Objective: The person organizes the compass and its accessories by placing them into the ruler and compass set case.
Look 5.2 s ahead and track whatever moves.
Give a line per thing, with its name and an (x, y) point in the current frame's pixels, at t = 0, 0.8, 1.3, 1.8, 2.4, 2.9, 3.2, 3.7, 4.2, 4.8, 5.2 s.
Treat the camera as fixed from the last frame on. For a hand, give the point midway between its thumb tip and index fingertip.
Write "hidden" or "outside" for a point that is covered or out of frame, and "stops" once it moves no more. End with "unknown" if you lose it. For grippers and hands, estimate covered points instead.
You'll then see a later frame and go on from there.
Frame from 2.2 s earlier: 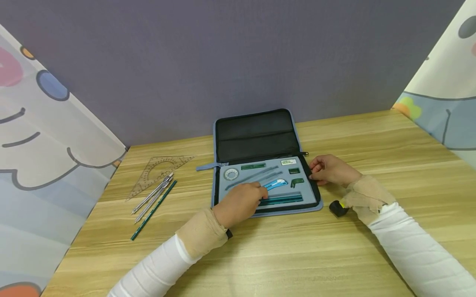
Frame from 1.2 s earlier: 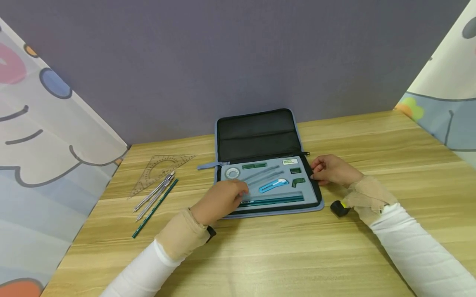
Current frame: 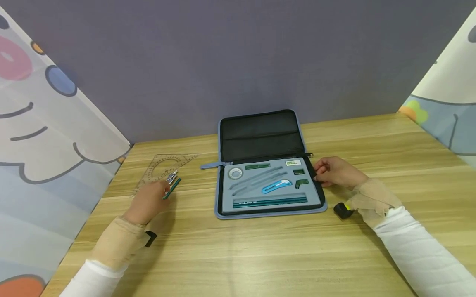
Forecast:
green pencil: (159, 205) (162, 205) (169, 202) (188, 198) (210, 199) (233, 200) (245, 198) (253, 197) (264, 196) (268, 196) (269, 196)
left hand: (163, 199) (160, 204) (169, 201) (189, 199) (213, 201) (239, 202) (251, 201) (259, 199) (272, 199) (277, 200) (277, 201)

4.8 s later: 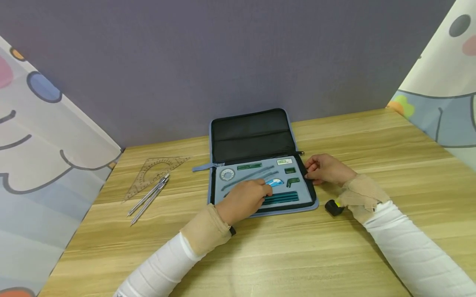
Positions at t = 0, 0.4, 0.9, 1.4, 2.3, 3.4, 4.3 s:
left hand: (269, 200) (269, 201) (269, 200) (268, 199) (250, 193) (158, 194) (148, 202)

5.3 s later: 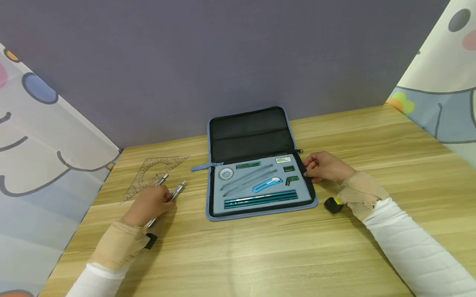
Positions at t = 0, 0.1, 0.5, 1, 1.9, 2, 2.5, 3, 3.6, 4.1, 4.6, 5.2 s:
silver drawing compass: (166, 204) (170, 202) (193, 194) (227, 188) (250, 183) stops
left hand: (164, 205) (168, 204) (190, 198) (222, 192) (245, 185) (246, 184) (251, 183) (250, 182) (249, 180) (239, 178) (189, 181) (148, 196)

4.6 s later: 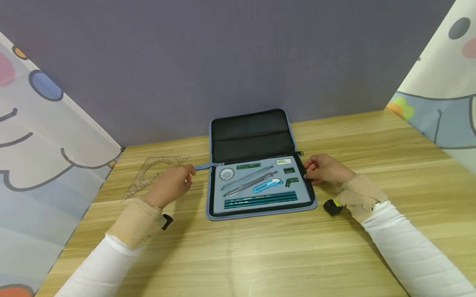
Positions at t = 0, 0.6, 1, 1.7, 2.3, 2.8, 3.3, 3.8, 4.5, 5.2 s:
slim silver divider compass: (150, 192) (150, 192) (148, 193) (148, 196) (151, 199) (163, 194) (193, 188) (223, 183) (247, 177) (247, 177)
left hand: (189, 180) (149, 194) (141, 199) (138, 205) (141, 210) (150, 203) (182, 196) (212, 188) (236, 183) (239, 180)

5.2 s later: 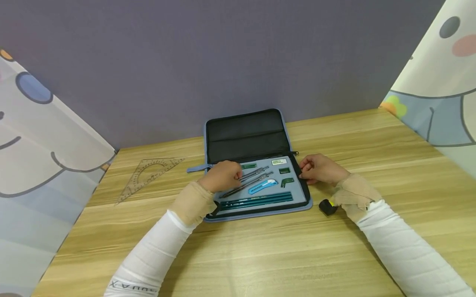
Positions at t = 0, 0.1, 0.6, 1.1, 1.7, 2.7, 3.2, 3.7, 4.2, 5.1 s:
left hand: (234, 181) (235, 183) (240, 182) (239, 181) (234, 180) (173, 175) (141, 169) (132, 177) (131, 173) (124, 171)
right hand: (302, 174) (302, 174) (302, 174) (303, 174) (302, 174) (303, 174) (303, 174) (303, 174) (303, 174) (292, 140)

